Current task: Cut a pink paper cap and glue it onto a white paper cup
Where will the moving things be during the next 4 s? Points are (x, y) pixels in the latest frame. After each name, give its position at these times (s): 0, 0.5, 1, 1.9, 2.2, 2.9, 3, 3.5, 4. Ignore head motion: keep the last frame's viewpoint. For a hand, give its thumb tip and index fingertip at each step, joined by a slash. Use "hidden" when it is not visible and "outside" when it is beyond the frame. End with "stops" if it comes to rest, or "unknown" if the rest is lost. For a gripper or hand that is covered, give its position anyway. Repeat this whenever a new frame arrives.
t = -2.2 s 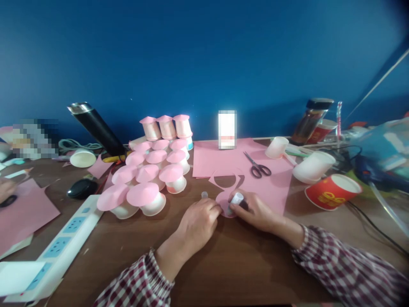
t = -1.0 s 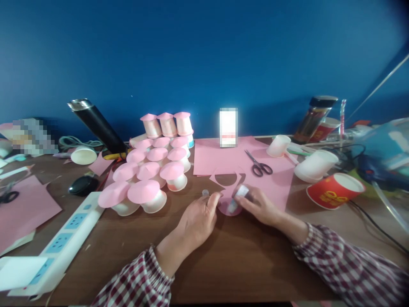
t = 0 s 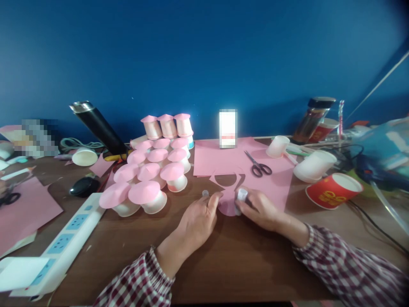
pink paper circle cap: (229, 203) (227, 203) (230, 203) (229, 208) (226, 208) (224, 208) (224, 207) (228, 209) (228, 211)
glue stick: (240, 200) (235, 204) (265, 166) (253, 199) (236, 209) (228, 209) (232, 210) (273, 163) (278, 165)
left hand: (211, 209)/(222, 195) (210, 210)/(222, 194) (214, 208)/(223, 197) (217, 206)/(221, 206) stops
right hand: (236, 201)/(240, 206) (233, 208)/(234, 208) (262, 168)/(264, 163) (245, 201)/(241, 196) (230, 210)/(229, 209) (224, 212)/(224, 210) (228, 207)/(231, 210) (271, 163)/(274, 158) (279, 168)/(280, 169)

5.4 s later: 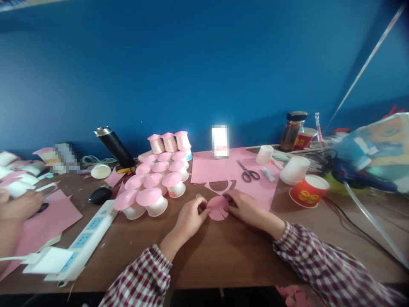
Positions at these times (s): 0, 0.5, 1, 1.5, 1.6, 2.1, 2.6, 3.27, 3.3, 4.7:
pink paper circle cap: (218, 208) (223, 193) (222, 192) (221, 191) (220, 190) (221, 191) (221, 191) (221, 190) (221, 190) (218, 195)
left hand: (211, 209)/(209, 208) (220, 198)/(218, 203) (220, 196)/(218, 202) (221, 196)/(221, 199) (221, 196)/(222, 198) (221, 195)/(223, 196) (222, 196)/(223, 197) (223, 195)/(223, 196) (223, 195)/(222, 196) (216, 190)/(220, 195)
right hand: (228, 207)/(225, 198) (228, 195)/(230, 195) (227, 191)/(230, 196) (228, 191)/(229, 195) (228, 190)/(229, 194) (227, 187)/(229, 193) (226, 187)/(228, 191) (226, 186)/(229, 192) (226, 186)/(229, 192) (220, 202)/(219, 195)

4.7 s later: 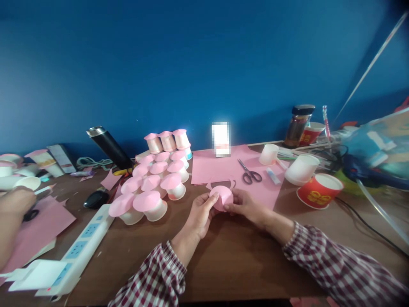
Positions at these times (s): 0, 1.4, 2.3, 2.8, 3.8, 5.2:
pink paper circle cap: (221, 198) (222, 203) (223, 203) (222, 202) (225, 212) (218, 204)
left hand: (219, 193)/(223, 198) (218, 195)/(219, 187) (224, 200)/(219, 188) (221, 199)/(219, 187) (227, 209)/(225, 193) (217, 200)/(218, 197)
right hand: (223, 206)/(222, 198) (226, 203)/(223, 196) (226, 205)/(223, 195) (227, 206)/(224, 194) (232, 215)/(226, 199) (254, 172)/(255, 173)

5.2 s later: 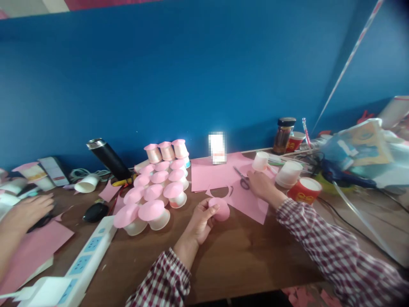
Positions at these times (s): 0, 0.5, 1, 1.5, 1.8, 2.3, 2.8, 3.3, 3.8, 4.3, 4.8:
pink paper circle cap: (219, 209) (228, 197) (209, 192) (210, 194) (210, 196) (211, 199) stops
black-handled scissors: (243, 179) (243, 180) (248, 175) (225, 200) stops
left hand: (219, 205)/(219, 202) (229, 194)/(226, 189) (208, 189)/(206, 185) (209, 189)/(209, 189) (209, 189)/(210, 191) (211, 191)/(212, 194) (211, 191)/(213, 195) stops
right hand: (248, 178)/(250, 178) (245, 181)/(247, 181) (247, 178)/(244, 170) (225, 210)/(221, 201) (228, 207)/(222, 205) (229, 209)/(224, 211) (228, 211)/(225, 213) (229, 211)/(225, 213) (228, 211)/(226, 214) (228, 211)/(226, 214) (229, 211)/(222, 210)

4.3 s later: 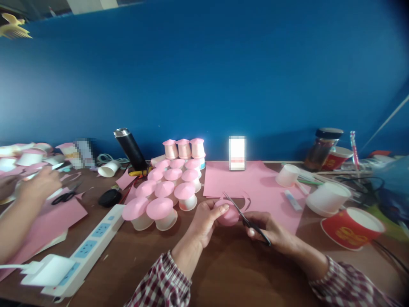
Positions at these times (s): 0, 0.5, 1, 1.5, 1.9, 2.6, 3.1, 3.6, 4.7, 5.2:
pink paper circle cap: (227, 212) (227, 212) (226, 213) (225, 214) (224, 215) (223, 217) (222, 221) (222, 213) (209, 201) (216, 204)
black-handled scissors: (245, 220) (245, 220) (246, 221) (246, 221) (247, 222) (249, 223) (249, 224) (265, 200) (270, 196) (275, 198)
left hand: (230, 205)/(232, 205) (230, 205)/(230, 205) (229, 205)/(230, 205) (229, 206)/(228, 205) (228, 207)/(228, 207) (228, 210)/(228, 212) (228, 215)/(227, 213) (225, 203)/(224, 204) (205, 189)/(203, 184) (213, 195)/(212, 188)
right hand: (248, 232)/(244, 234) (248, 232)/(238, 227) (247, 232)/(238, 226) (246, 232)/(239, 227) (247, 234)/(245, 233) (249, 237)/(243, 231) (250, 238)/(245, 235) (265, 204)/(272, 202) (271, 198)/(270, 199) unknown

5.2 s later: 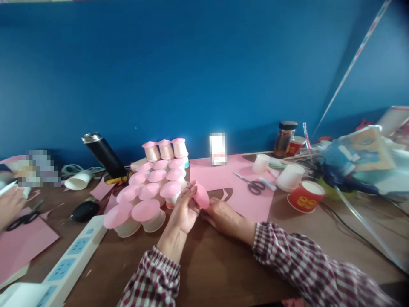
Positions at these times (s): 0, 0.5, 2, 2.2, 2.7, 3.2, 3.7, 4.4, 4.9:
pink paper circle cap: (201, 195) (214, 208) (194, 198) (182, 194) (212, 185) (214, 176) stops
white paper cup: (261, 164) (261, 164) (234, 169) (206, 216) (203, 217) (203, 217) (203, 217) (200, 214) (199, 214)
left hand: (197, 187)/(195, 182) (215, 197)/(213, 194) (191, 187)/(190, 183) (177, 183)/(176, 182) (217, 176)/(213, 175) (213, 173)/(212, 166) (205, 211)/(192, 193) (205, 218)/(190, 196) (203, 218)/(190, 197)

